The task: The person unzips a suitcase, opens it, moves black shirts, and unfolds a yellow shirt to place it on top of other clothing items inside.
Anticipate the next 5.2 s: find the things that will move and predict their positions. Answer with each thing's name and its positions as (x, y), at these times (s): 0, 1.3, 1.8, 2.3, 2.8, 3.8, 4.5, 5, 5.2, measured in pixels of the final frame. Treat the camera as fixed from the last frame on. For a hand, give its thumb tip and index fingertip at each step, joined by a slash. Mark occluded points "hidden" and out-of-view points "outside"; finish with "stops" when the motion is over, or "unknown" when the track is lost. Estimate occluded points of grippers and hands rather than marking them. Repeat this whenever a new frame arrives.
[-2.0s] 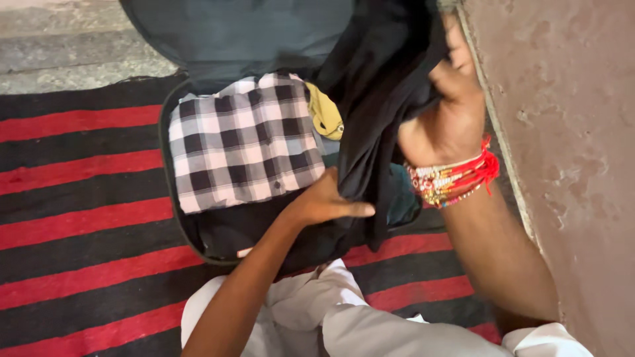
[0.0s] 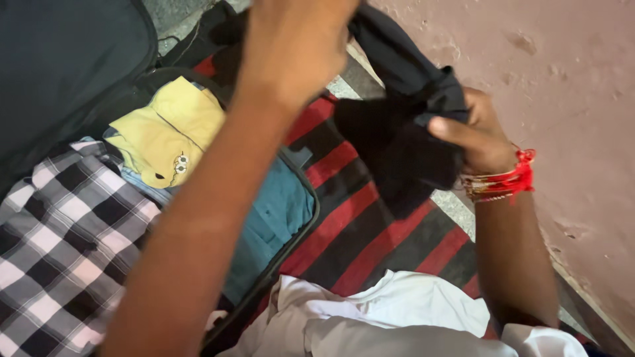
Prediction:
plain black shirt: (407, 119) (372, 115) (345, 143) (353, 107) (329, 120) (341, 131) (320, 133) stops
right hand: (441, 117)/(434, 111) (382, 71)/(365, 48) (324, 112)/(338, 99) (332, 80)/(321, 64) (352, 128)/(358, 113) (394, 194)/(403, 167) (267, 230)/(252, 194) (246, 242)/(226, 200) (244, 244)/(223, 202)

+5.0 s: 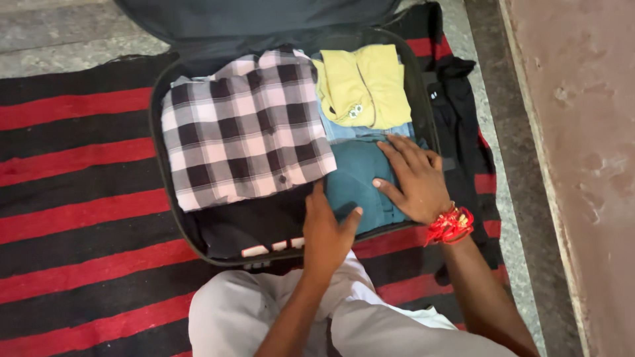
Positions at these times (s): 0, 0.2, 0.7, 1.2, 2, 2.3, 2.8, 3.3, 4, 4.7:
yellow sleeveless shirt: (362, 87) (362, 87) (362, 87) (359, 74) (291, 153) (273, 146) (277, 144) (271, 148) (304, 140) (278, 149)
left hand: (356, 209)/(319, 177) (356, 210)/(320, 178) (346, 211)/(325, 181) (332, 203)/(324, 185) (217, 140)/(282, 125) (235, 153)/(266, 135) (241, 167)/(262, 151) (229, 164)/(260, 146) (210, 163)/(246, 142) (186, 166)/(216, 146)
right hand: (375, 183)/(382, 144) (373, 183)/(379, 144) (368, 129)/(369, 90) (382, 99)/(373, 74) (354, 166)/(313, 159) (298, 191)/(286, 144) (233, 223)/(240, 146) (265, 174)/(252, 141) (413, 129)/(375, 104) (323, 176)/(356, 115)

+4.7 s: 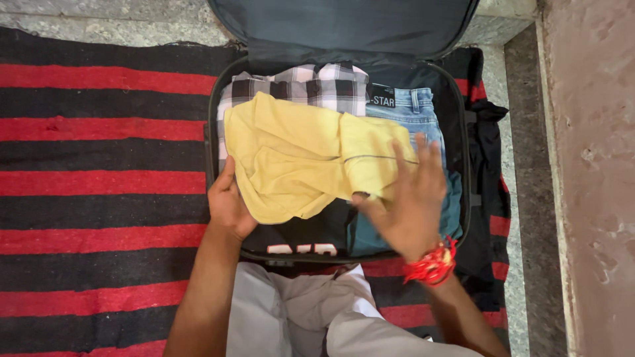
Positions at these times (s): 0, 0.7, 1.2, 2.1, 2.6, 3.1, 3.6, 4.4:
yellow sleeveless shirt: (317, 157) (311, 160) (308, 163) (299, 166) (341, 167) (335, 166) (329, 166) (324, 162)
left hand: (230, 157)/(260, 143) (214, 164)/(243, 148) (168, 168)/(194, 151) (175, 172)/(195, 153) (184, 168)/(203, 147) (169, 166)/(178, 155) (232, 185)/(229, 153) (205, 209)/(216, 194)
right hand: (364, 190)/(409, 139) (405, 163)/(399, 140) (470, 177)/(457, 152) (405, 183)/(406, 157) (517, 167)/(512, 153) (529, 171)/(521, 165) (457, 185)/(467, 152) (484, 205)/(484, 195)

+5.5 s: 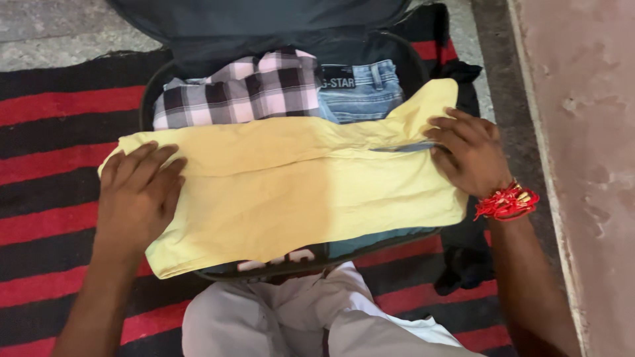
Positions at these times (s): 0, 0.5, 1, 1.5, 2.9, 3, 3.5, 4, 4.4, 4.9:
yellow sleeveless shirt: (298, 183) (301, 185) (297, 156) (296, 159) (301, 169) (299, 181) (317, 304) outside (301, 132) (293, 120)
left hand: (180, 182)/(181, 161) (148, 147)/(153, 143) (154, 88)/(145, 90) (157, 94)/(135, 79) (103, 143)/(106, 101) (99, 150)/(118, 122) (67, 207)/(34, 218) unknown
right hand: (435, 154)/(428, 136) (444, 106)/(439, 100) (427, 59)/(430, 50) (436, 57)/(445, 49) (238, 237)/(205, 213) (265, 213)/(246, 185) (549, 197)/(497, 155) outside outside outside

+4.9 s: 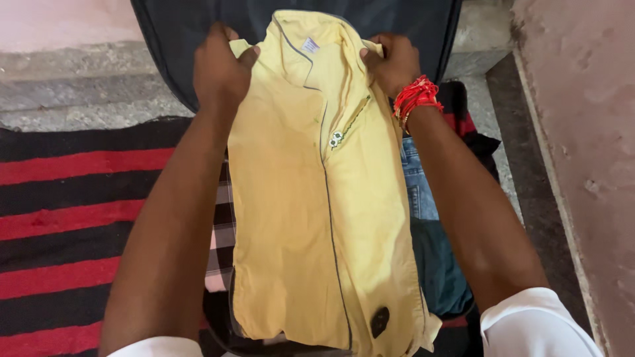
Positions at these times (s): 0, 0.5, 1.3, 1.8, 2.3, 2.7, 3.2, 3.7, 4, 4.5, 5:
yellow sleeveless shirt: (322, 193) (325, 199) (327, 204) (326, 205) (324, 201) (314, 214) (316, 216) (314, 222) (317, 233) (315, 221) (316, 223)
left hand: (253, 46)/(231, 35) (346, 136)/(327, 122) (327, 121)/(319, 106) (321, 125)/(309, 103) (284, 225)/(271, 209) (271, 348)/(234, 329) (252, 328)/(244, 327) (274, 340)/(245, 297) (234, 343)/(204, 306) outside/(221, 339) outside
right hand: (364, 50)/(370, 45) (365, 107)/(376, 120) (363, 89)/(359, 71) (349, 86)/(346, 52) (399, 159)/(401, 130) (397, 323)/(419, 300) (410, 326)/(411, 298) (417, 321)/(420, 300) (441, 308)/(440, 286) (421, 328)/(430, 292) (425, 326)/(433, 298)

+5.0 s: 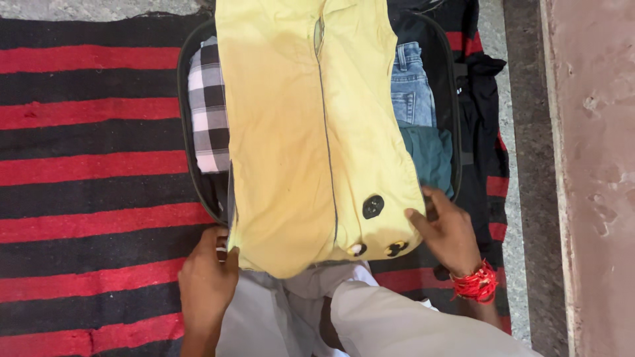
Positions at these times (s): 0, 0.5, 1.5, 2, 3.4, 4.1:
yellow sleeveless shirt: (316, 109) (322, 105) (318, 102) (318, 82) (318, 85) (318, 96)
left hand: (235, 246)/(224, 230) (253, 222)/(236, 217) (293, 193)/(275, 160) (366, 156)/(350, 114) stops
right hand: (411, 210)/(420, 189) (405, 199)/(419, 179) (391, 111)/(394, 101) (340, 11)/outside outside (340, 28)/(323, 20)

